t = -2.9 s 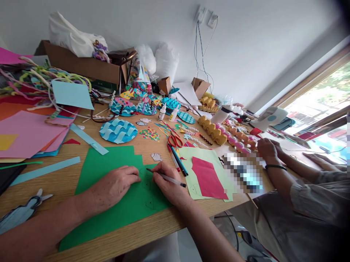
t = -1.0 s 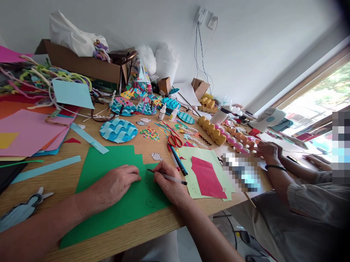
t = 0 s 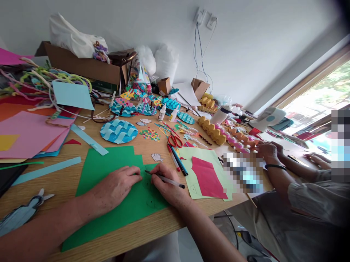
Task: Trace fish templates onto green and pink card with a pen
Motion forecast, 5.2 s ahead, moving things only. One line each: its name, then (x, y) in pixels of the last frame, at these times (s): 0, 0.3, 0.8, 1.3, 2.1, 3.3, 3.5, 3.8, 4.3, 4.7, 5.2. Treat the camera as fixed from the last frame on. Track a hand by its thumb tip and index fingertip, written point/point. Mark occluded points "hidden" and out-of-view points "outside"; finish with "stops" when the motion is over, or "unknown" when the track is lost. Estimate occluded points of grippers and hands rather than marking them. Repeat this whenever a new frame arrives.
gray pen with black tip and end: (165, 179) (164, 180) (164, 179) (165, 179) (164, 179) (165, 179) (164, 179) (164, 179) (165, 179) (164, 179) (180, 177)
right hand: (154, 177)/(151, 176) (154, 177)/(151, 177) (154, 177)/(151, 177) (154, 177)/(151, 177) (155, 178)/(151, 177) (154, 178)/(151, 178) (154, 178)/(151, 178) (154, 178)/(151, 178) (154, 177)/(150, 177) (154, 177)/(151, 177) (167, 170)/(165, 170)

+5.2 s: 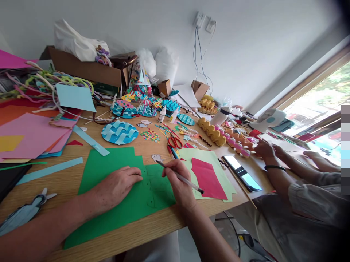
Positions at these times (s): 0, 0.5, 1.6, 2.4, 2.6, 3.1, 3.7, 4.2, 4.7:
gray pen with black tip and end: (180, 177) (195, 202) (177, 197) (174, 197) (173, 197) (173, 197) (175, 197) (175, 197) (182, 201)
left hand: (132, 179)/(143, 183) (129, 178)/(142, 182) (129, 191)/(144, 198) (128, 192)/(145, 198) (128, 193)/(145, 198) (127, 192)/(145, 198) (128, 191)/(146, 196) (128, 191)/(145, 196) (130, 193)/(147, 197)
right hand: (167, 170)/(165, 171) (180, 190)/(177, 189) (165, 189)/(161, 187) (162, 191)/(157, 188) (162, 190)/(157, 189) (162, 190)/(157, 189) (164, 189)/(159, 189) (165, 190)/(161, 188) (168, 197)/(166, 198)

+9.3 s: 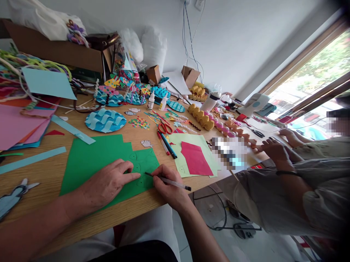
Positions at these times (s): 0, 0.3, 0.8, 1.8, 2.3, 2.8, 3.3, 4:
gray pen with black tip and end: (168, 181) (170, 180) (169, 181) (175, 177) (163, 157) (166, 168) (164, 173) (164, 172)
left hand: (123, 175)/(141, 177) (122, 175)/(141, 177) (123, 175)/(142, 177) (124, 176)/(141, 177) (119, 168)/(137, 166) (120, 170)/(139, 169) (121, 171)/(139, 171) (122, 171)/(139, 172)
right hand: (156, 178)/(152, 179) (157, 178)/(155, 179) (158, 178)/(155, 180) (161, 175)/(159, 175) (152, 155)/(150, 154) (155, 166)/(151, 166) (153, 168)/(150, 169) (153, 167)/(150, 169)

